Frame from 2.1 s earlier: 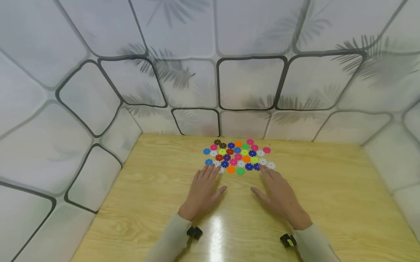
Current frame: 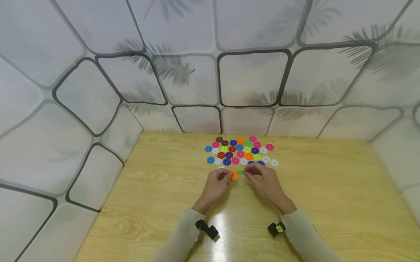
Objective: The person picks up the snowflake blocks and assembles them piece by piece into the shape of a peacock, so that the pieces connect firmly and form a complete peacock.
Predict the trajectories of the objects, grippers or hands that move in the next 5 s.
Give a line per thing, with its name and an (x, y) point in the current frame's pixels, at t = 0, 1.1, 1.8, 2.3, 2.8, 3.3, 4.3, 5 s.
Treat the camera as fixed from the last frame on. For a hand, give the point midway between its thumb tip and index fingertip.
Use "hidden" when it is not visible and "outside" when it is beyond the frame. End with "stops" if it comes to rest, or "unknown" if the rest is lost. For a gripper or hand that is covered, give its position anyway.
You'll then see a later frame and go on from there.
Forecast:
green snowflake block: (241, 172) (241, 175) (237, 176) (232, 170) stops
dark blue snowflake block: (251, 162) (251, 162) (251, 162) (251, 162) (251, 164) (241, 175) (240, 174) (238, 172)
dark blue snowflake block: (261, 163) (261, 163) (261, 163) (261, 163) (261, 163) (261, 163) hidden (260, 173)
right hand: (244, 173) (244, 176) (239, 177) (251, 163) (251, 165) (242, 176) (246, 168) (257, 174)

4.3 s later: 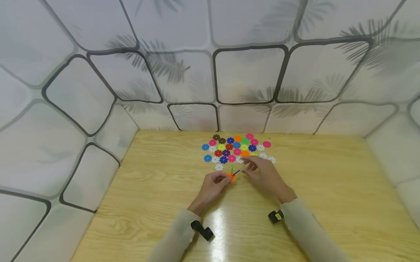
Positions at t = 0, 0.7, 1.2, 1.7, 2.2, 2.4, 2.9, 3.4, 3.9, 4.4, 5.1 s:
dark blue snowflake block: (237, 172) (235, 170) (236, 170) (235, 172) (230, 169) (231, 168) stops
dark blue snowflake block: hidden (258, 170) (240, 174) (237, 177) (236, 172) (235, 171) (236, 170) (236, 170) (237, 170) (237, 167) (236, 166)
white snowflake block: (272, 159) (272, 159) (272, 159) (272, 159) (270, 160) (271, 164) (245, 178) (240, 176) (238, 176) (239, 172) (239, 171)
white snowflake block: (263, 156) (263, 156) (263, 156) (263, 156) (263, 156) (263, 156) (263, 156) (263, 156) (263, 156) (258, 164) (252, 174)
right hand: (243, 166) (255, 171) (240, 176) (238, 178) (268, 159) (271, 166) (246, 179) (241, 177) (240, 178) (255, 160) (251, 176)

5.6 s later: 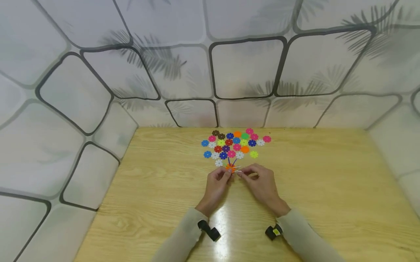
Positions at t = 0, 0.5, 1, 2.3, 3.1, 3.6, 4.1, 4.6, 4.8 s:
dark blue snowflake block: (234, 162) (234, 162) (233, 161) (232, 162) (229, 161) (226, 161) (227, 160) (230, 162) (231, 162)
yellow snowflake block: (254, 154) (254, 154) (254, 154) (251, 164) (244, 167) (240, 167) (239, 171) stops
white snowflake block: (240, 155) (240, 155) (240, 155) (240, 155) (240, 155) (240, 155) (240, 155) (243, 167) (243, 161)
right hand: (239, 173) (238, 174) (238, 173) (254, 166) (244, 168) (240, 168) (241, 159) (244, 167) (244, 162)

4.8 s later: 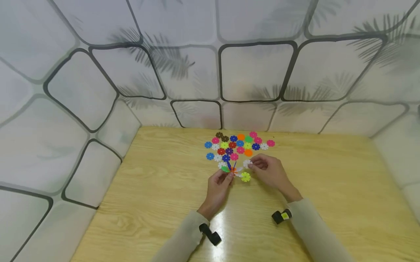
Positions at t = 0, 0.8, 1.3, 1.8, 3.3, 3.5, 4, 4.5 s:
dark blue snowflake block: (235, 164) (236, 167) (237, 166) (239, 168) (240, 169) (240, 169) (241, 170) (240, 173)
white snowflake block: (240, 169) (240, 171) (240, 171) (242, 173) (242, 175) stops
yellow snowflake block: (245, 177) (246, 179) (245, 181) (246, 183) (246, 184) stops
white snowflake block: (247, 164) (244, 169) (246, 170) (248, 173) (250, 175) stops
orange snowflake block: (249, 153) (249, 153) (248, 153) (251, 164) (247, 164) (247, 164) (247, 166) (245, 168)
right hand: (248, 165) (246, 167) (248, 152) (250, 163) (249, 164) (249, 164) (248, 165) (247, 167)

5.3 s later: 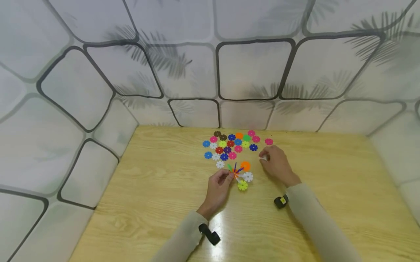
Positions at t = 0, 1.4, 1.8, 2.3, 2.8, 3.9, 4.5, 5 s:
green snowflake block: (230, 167) (234, 169) (233, 169) (234, 171) (234, 169) (239, 171) (237, 173) (230, 166)
dark blue snowflake block: (235, 167) (240, 170) (239, 170) (239, 172) (239, 169) (243, 175) (241, 178) (235, 166)
dark blue snowflake block: (240, 170) (243, 174) (243, 174) (242, 177) (243, 174) (242, 181) (240, 183) (239, 169)
white snowflake block: (241, 175) (242, 180) (242, 180) (241, 182) (241, 179) (239, 185) (237, 186) (240, 175)
yellow snowflake block: (243, 186) (240, 189) (240, 190) (237, 191) (239, 189) (233, 191) (231, 190) (240, 186)
white snowflake block: (248, 177) (249, 183) (249, 183) (246, 187) (247, 183) (243, 191) (238, 192) (246, 177)
orange snowflake block: (245, 167) (249, 173) (248, 174) (248, 177) (249, 172) (250, 184) (247, 186) (245, 166)
white snowflake block: (263, 158) (242, 162) (242, 163) (242, 166) (242, 163) (249, 172) (246, 176) (237, 159)
pink snowflake block: (268, 142) (268, 142) (268, 142) (268, 142) hidden (243, 162) (239, 167) (227, 159)
right hand: (260, 159) (241, 161) (240, 162) (242, 164) (258, 145) (243, 161) (238, 165) (248, 147)

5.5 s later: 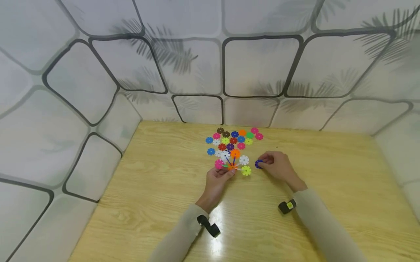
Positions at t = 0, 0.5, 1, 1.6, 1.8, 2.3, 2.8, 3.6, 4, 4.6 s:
dark blue snowflake block: (259, 164) (252, 170) (251, 170) (250, 169) (250, 169) (250, 170) (252, 178) (250, 181) (250, 182) (250, 175)
yellow snowflake block: (249, 141) (249, 141) (249, 141) (249, 141) (249, 141) (259, 161) (253, 159) (252, 165) (252, 165) (250, 158)
right hand: (258, 162) (255, 173) (252, 172) (254, 155) (250, 147) (256, 161) (252, 161) (252, 166) (252, 167) (249, 150)

